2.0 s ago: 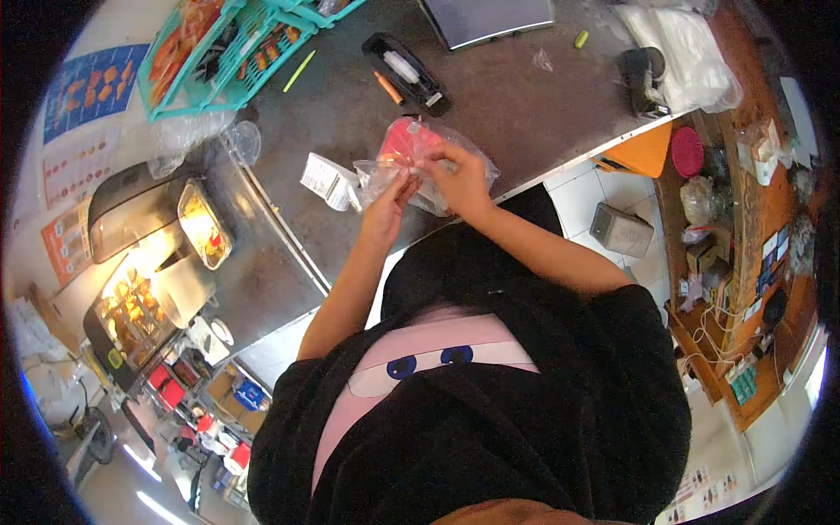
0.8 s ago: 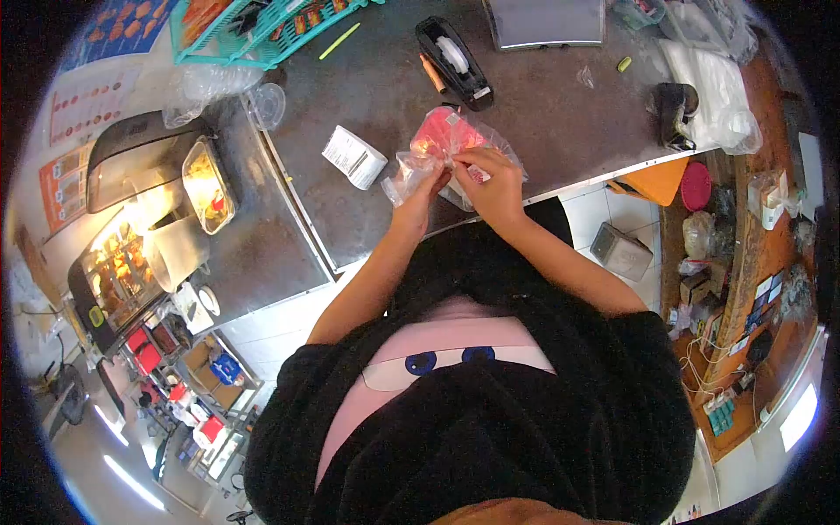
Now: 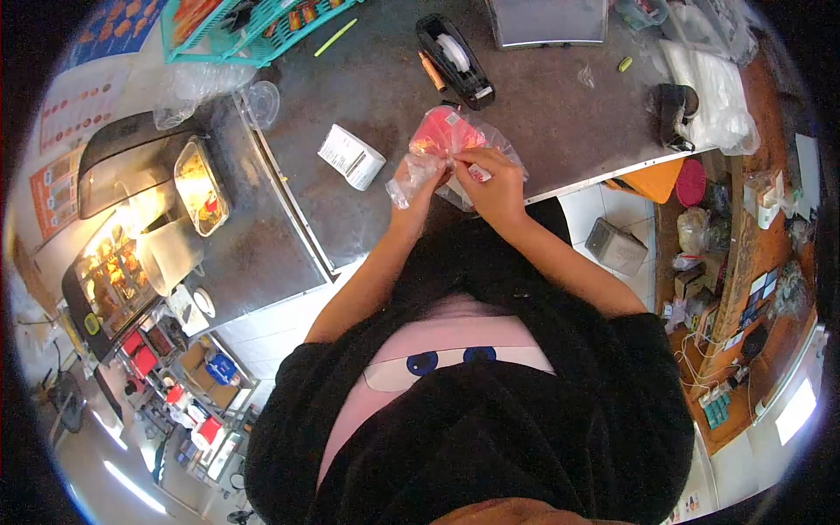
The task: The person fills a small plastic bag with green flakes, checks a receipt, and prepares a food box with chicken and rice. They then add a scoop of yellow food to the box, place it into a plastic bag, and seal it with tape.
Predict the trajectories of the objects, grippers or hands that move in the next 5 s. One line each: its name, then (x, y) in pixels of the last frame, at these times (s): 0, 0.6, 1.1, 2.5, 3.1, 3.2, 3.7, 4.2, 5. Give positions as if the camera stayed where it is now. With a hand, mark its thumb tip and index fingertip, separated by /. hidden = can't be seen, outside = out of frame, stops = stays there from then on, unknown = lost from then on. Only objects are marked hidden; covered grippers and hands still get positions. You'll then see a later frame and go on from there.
red food box in clear plastic bag: (453, 151) (450, 150) (447, 160) (442, 170) (442, 170) (442, 170) (442, 170) (442, 170) (432, 168)
white paper receipt: (350, 156) (350, 156) (350, 156) (321, 155) (370, 203) (399, 193) (473, 198) (463, 189) (444, 197)
left hand: (441, 169)/(434, 157) (439, 166)/(433, 158) (436, 181)/(432, 169) (304, 154)/(304, 150) (363, 207)/(369, 187) (390, 197)/(398, 177) (479, 200)/(476, 171) (478, 217)/(463, 217) (432, 221)/(448, 224)
right hand: (461, 164)/(461, 156) (459, 165)/(460, 156) (451, 168)/(453, 162) (490, 106)/(499, 121) (490, 101)/(506, 115) (482, 102)/(495, 112) (484, 177)/(492, 161) (451, 141)/(449, 124) (452, 156)/(446, 142)

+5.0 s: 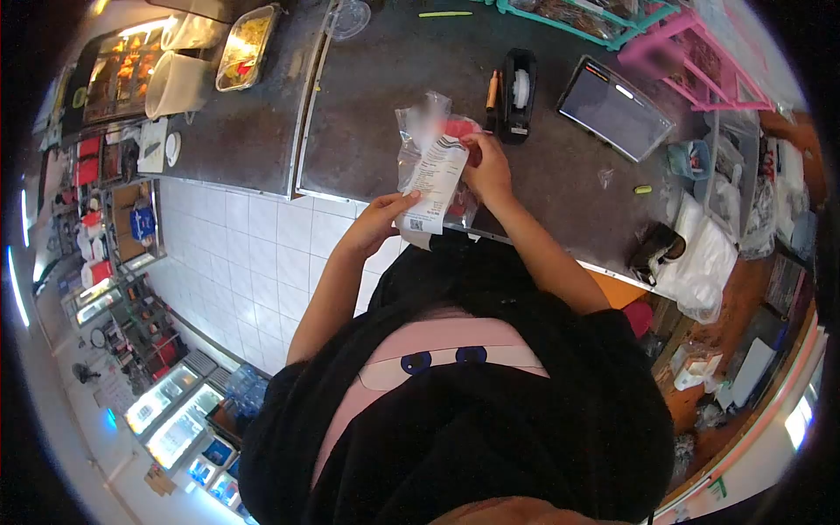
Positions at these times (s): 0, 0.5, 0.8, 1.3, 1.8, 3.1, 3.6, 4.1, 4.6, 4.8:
red food box in clear plastic bag: (441, 157) (444, 156) (441, 159) (446, 164) (456, 155) (454, 155) (457, 150) stops
white paper receipt: (434, 184) (444, 189) (448, 193) (449, 185) (457, 174) (456, 175) (459, 172) (446, 188) (456, 175) (456, 175)
left hand: (414, 194)/(423, 206) (425, 204)/(432, 215) (429, 213)/(429, 216) (435, 218)/(418, 206) (444, 205)/(427, 194) (430, 198)/(422, 190) (431, 195)/(423, 185) (432, 195)/(424, 187) (400, 151)/(401, 145) (436, 112)/(442, 93)
right hand: (462, 159)/(466, 146) (470, 148)/(473, 143) (475, 150)/(473, 143) (518, 119)/(520, 121) (518, 141)/(516, 158) (521, 132)/(515, 147) (507, 156)/(505, 174) (442, 172)/(474, 167) (518, 200)/(526, 202) (500, 225)/(507, 228)

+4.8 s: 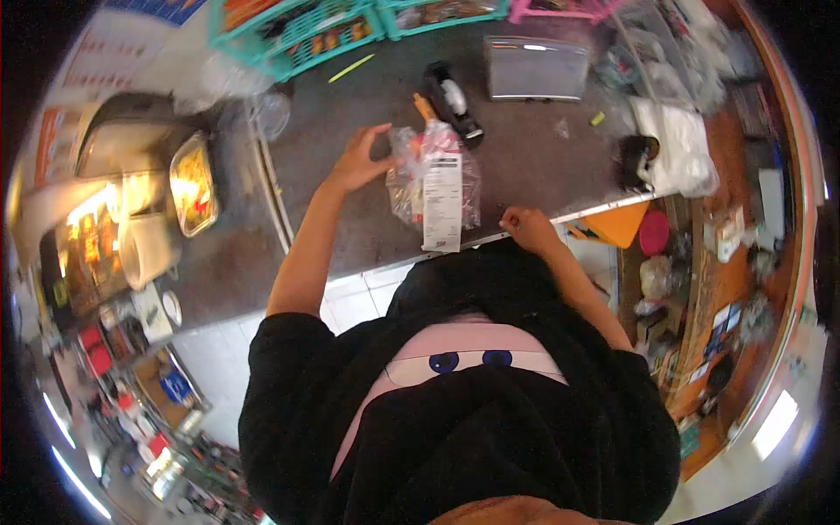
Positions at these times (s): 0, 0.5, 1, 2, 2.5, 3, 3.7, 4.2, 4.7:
red food box in clear plastic bag: (436, 181) (498, 203) (709, 202) (728, 188) stops
white paper receipt: (442, 201) (518, 207) (709, 213) (729, 202) stops
left hand: (397, 158)/(391, 139) (543, 182)/(541, 184) (751, 177)/(747, 169) (726, 321)/(731, 320) (664, 306)/(661, 301) (646, 372)/(645, 364) (642, 393)/(639, 380) (655, 405)/(649, 395) (655, 408)/(650, 406)
right hand: (503, 223)/(509, 222) (560, 332)/(560, 339) (591, 374)/(587, 374) (615, 361)/(609, 360) (591, 386)/(585, 384) (553, 426)/(551, 423) (581, 432)/(576, 426) (597, 422)/(593, 419) (604, 421)/(600, 417)

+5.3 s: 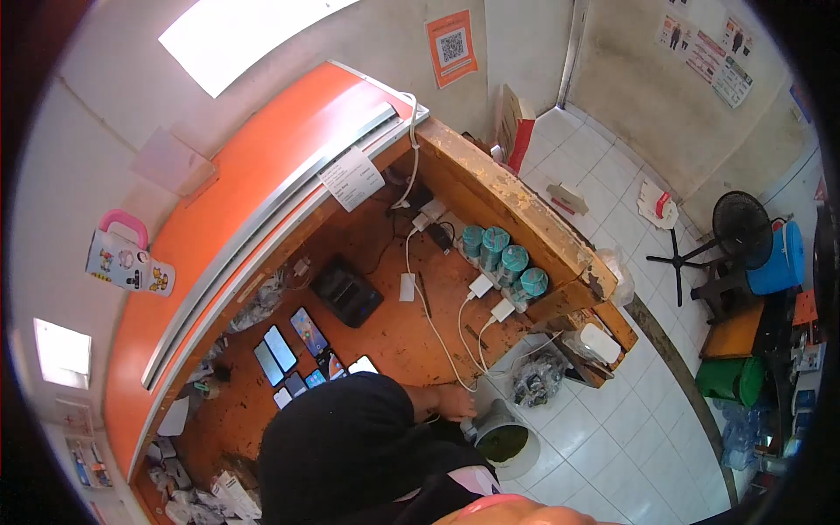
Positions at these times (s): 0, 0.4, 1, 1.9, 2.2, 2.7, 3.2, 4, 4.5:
left hand: (462, 419)/(467, 414) (463, 416)/(466, 411) (476, 456)/(477, 446) (340, 465)/(322, 469) (350, 477)/(331, 459) (343, 477)/(336, 454) (357, 478)/(340, 473) (353, 480)/(332, 473) (350, 472)/(330, 469)
right hand: (513, 474)/(511, 476) (524, 496)/(523, 496) (560, 488)/(560, 487) (554, 496)/(554, 494) (542, 507)/(542, 506) (526, 510)/(529, 508) stops

